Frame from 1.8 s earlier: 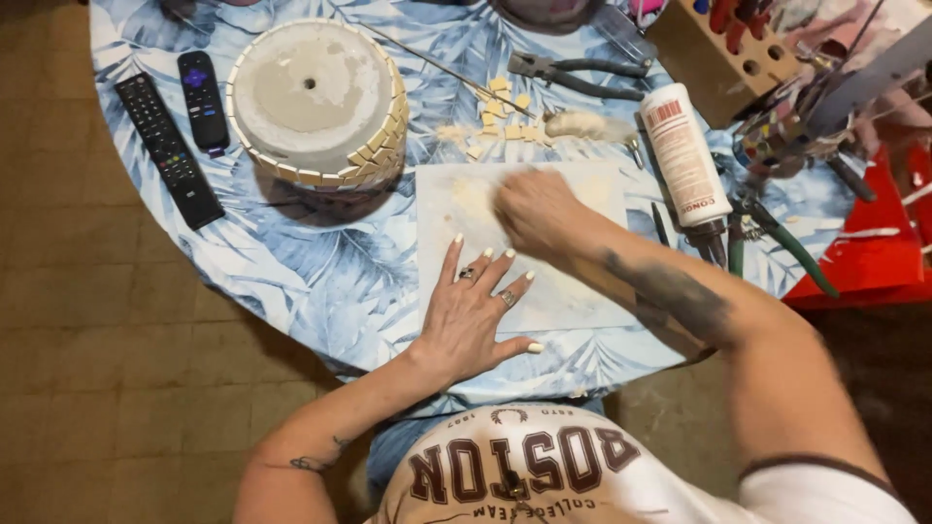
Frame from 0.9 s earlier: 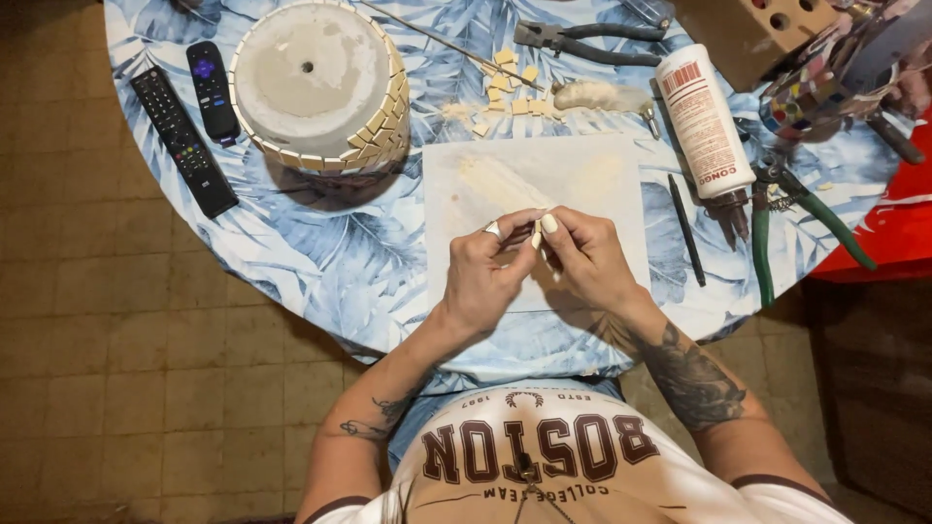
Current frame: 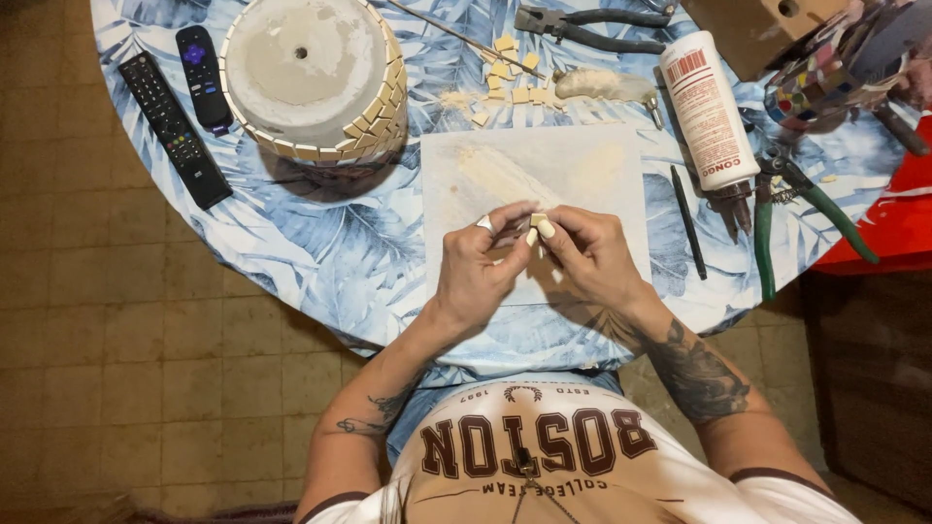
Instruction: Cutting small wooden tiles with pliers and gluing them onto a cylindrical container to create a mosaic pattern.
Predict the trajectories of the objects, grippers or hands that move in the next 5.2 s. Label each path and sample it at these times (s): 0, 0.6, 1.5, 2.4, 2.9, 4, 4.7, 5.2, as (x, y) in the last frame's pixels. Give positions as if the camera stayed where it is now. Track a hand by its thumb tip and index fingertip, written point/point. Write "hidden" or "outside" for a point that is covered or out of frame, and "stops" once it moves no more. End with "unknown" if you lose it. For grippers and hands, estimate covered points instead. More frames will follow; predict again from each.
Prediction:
white glue bottle: (708, 118) (708, 118) (708, 118) (708, 118) (708, 118) (763, 129) (748, 132) (746, 130)
small cream wooden tile: (537, 221) (537, 256) (572, 247) (566, 243) (560, 247) (551, 223) stops
left hand: (527, 239)/(535, 207) (539, 265)/(540, 250) (523, 256)/(534, 230) (567, 257)/(565, 247) (556, 260)/(558, 246) (545, 230)/(542, 219) stops
right hand: (541, 223)/(532, 242) (552, 250)/(552, 258) (581, 254)/(577, 238) (563, 255)/(568, 248) (583, 239)/(587, 216) (670, 192)/(720, 125) (660, 192)/(735, 127) (654, 193)/(725, 128)

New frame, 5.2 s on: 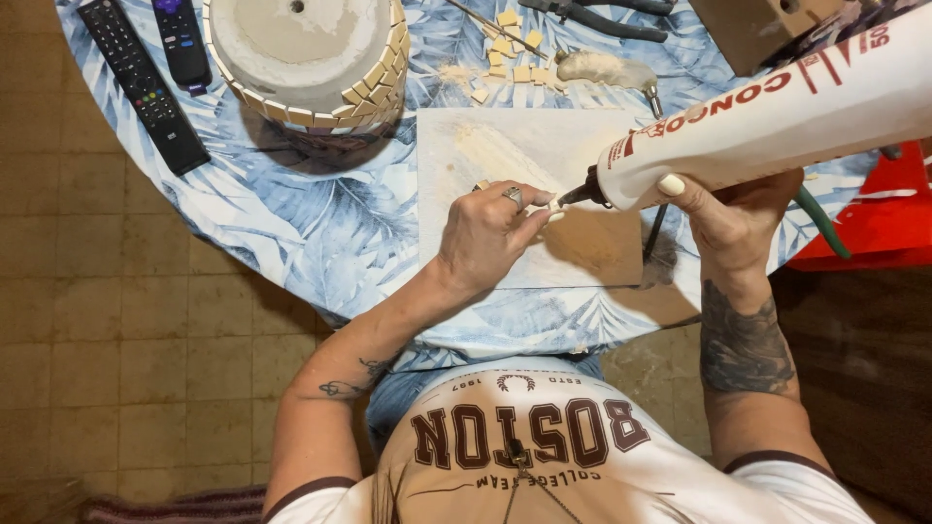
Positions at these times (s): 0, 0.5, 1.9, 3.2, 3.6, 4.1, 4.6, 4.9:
white glue bottle: (765, 116) (719, 84) (625, 117) stops
small cream wooden tile: (555, 205) (558, 209) (319, 114) (318, 105) stops
left hand: (549, 210)/(544, 204) (550, 222)/(554, 210) (318, 166)/(281, 131) (353, 164)/(302, 101) (350, 161)/(302, 94) (346, 161)/(298, 94) (346, 163)/(294, 96) (339, 160)/(297, 94)
right hand: (666, 177)/(744, 113) (670, 139)/(733, 101) (328, 111)/(332, 107) (338, 133)/(314, 112) stops

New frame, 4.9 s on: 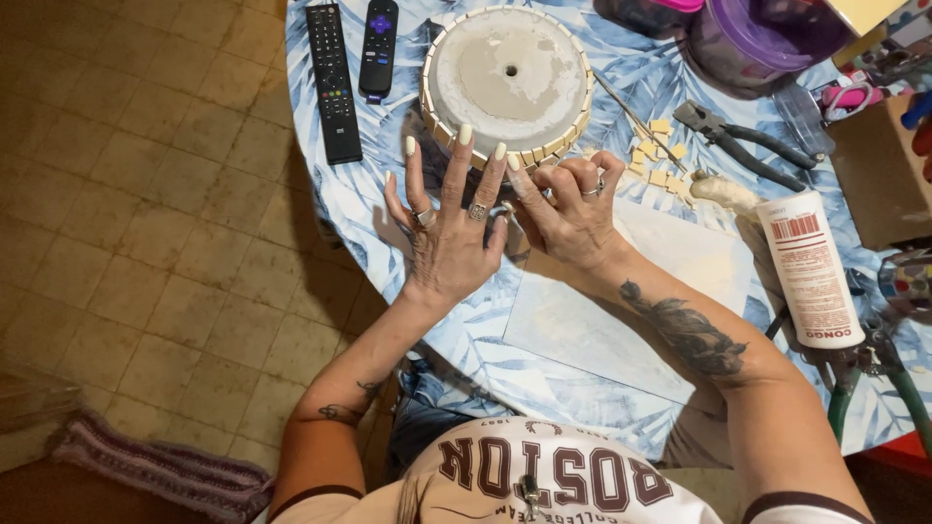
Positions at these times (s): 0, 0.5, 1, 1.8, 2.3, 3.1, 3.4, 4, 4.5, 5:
left hand: (498, 210)/(506, 151) (499, 211)/(511, 153) (498, 211)/(498, 154) (494, 214)/(485, 154) (494, 215)/(488, 155) (495, 214)/(491, 158) (495, 215)/(487, 160) (477, 214)/(473, 161) (481, 216)/(477, 160) (481, 217)/(481, 163)
right hand: (511, 195)/(508, 168) (515, 193)/(510, 170) (517, 194)/(508, 167) (516, 195)/(507, 169) (514, 197)/(510, 171) (515, 192)/(512, 175) (514, 212)/(511, 189) (521, 223)/(537, 221) (526, 212)/(539, 212) (519, 208)/(532, 211)

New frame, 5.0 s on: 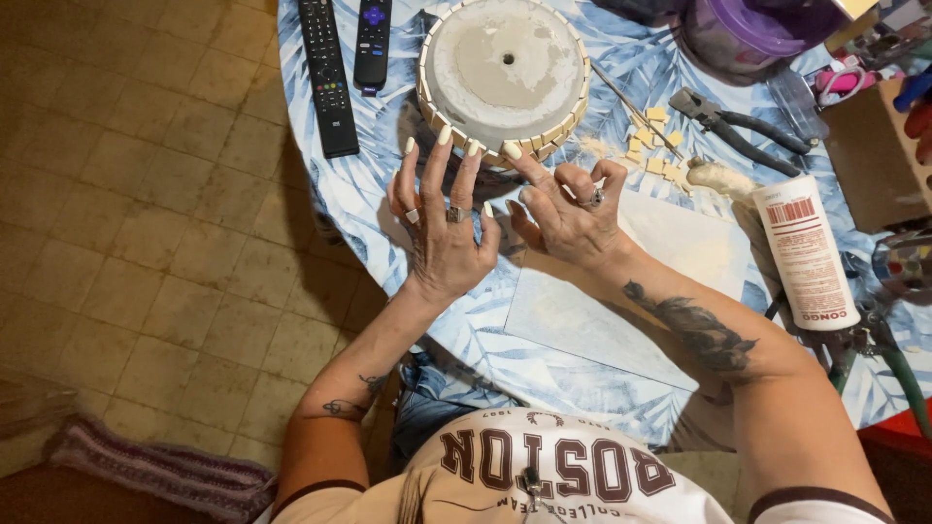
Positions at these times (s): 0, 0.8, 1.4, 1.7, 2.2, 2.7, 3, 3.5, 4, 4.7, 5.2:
left hand: (480, 207)/(480, 150) (483, 207)/(491, 153) (486, 212)/(498, 150) (487, 211)/(503, 149) (491, 201)/(514, 144) stops
right hand: (519, 196)/(531, 199) (525, 198)/(529, 202) (545, 195)/(551, 205) (534, 197)/(553, 198) (529, 200)/(537, 206) (533, 197)/(537, 202) (531, 198)/(535, 201) (535, 197)/(536, 202) stops

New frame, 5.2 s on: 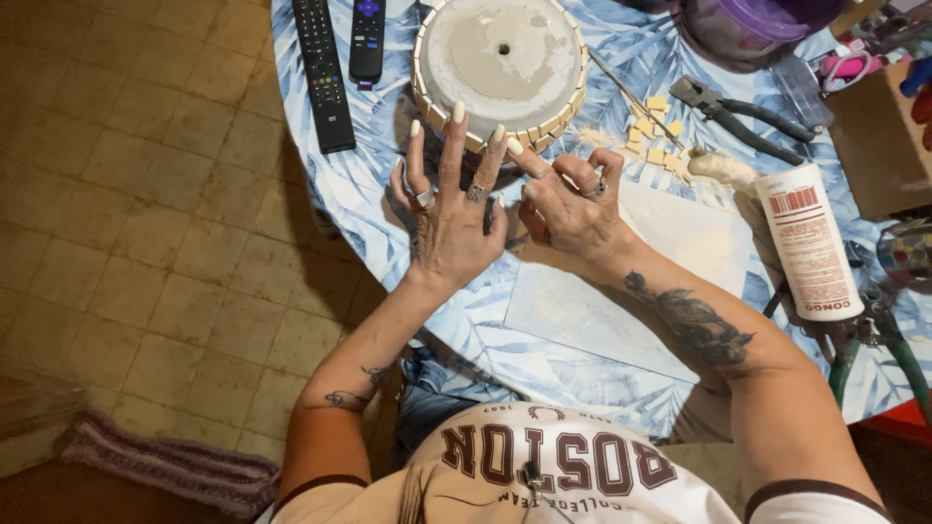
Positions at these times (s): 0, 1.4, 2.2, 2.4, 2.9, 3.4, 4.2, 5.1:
gray pot with mosaic tiles: (499, 74) (499, 74) (499, 74) (499, 74) (511, 86) (509, 88) (506, 98) (495, 103)
left hand: (494, 200)/(507, 135) (483, 201)/(471, 133) (465, 199)/(409, 115) (406, 133)/(379, 72) (405, 85)/(416, 51) (400, 93)/(411, 60) (427, 137)/(407, 100) (426, 145)/(397, 109)
right hand: (535, 186)/(533, 195) (528, 187)/(526, 191) (564, 185)/(571, 158) (639, 81)/(635, 41) (611, 83)/(577, 55) (602, 82)/(568, 58) (589, 67)/(553, 70) (577, 67)/(539, 67)

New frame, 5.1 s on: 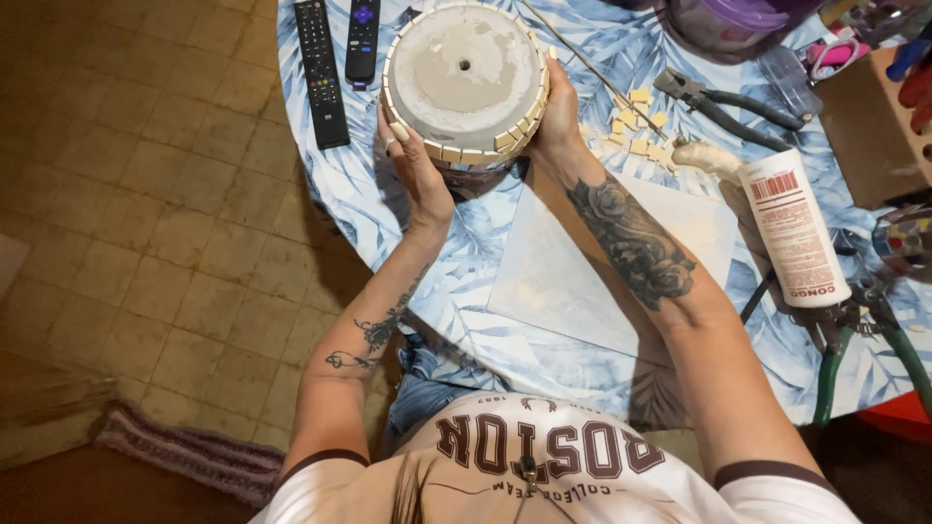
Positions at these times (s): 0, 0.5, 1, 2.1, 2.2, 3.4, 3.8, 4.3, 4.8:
small cream wooden tile: hidden hidden hidden hidden hidden (630, 116) (628, 107) (548, 178) (538, 206)
left hand: (396, 129)/(375, 100) (523, 236)/(502, 187) (581, 275)/(600, 246) (582, 282)/(597, 254) (583, 282)/(596, 254) (599, 277)/(611, 250) (593, 274)/(607, 245) (548, 221)/(536, 183) (526, 214)/(532, 190)
right hand: (542, 57)/(508, 58) (661, 38)/(633, 32) (659, 148)/(660, 140) (653, 137)/(659, 136) (648, 136)/(653, 128) (640, 126)/(629, 109) (635, 104)/(629, 99) (562, 176)/(554, 167) (542, 205)/(543, 176)

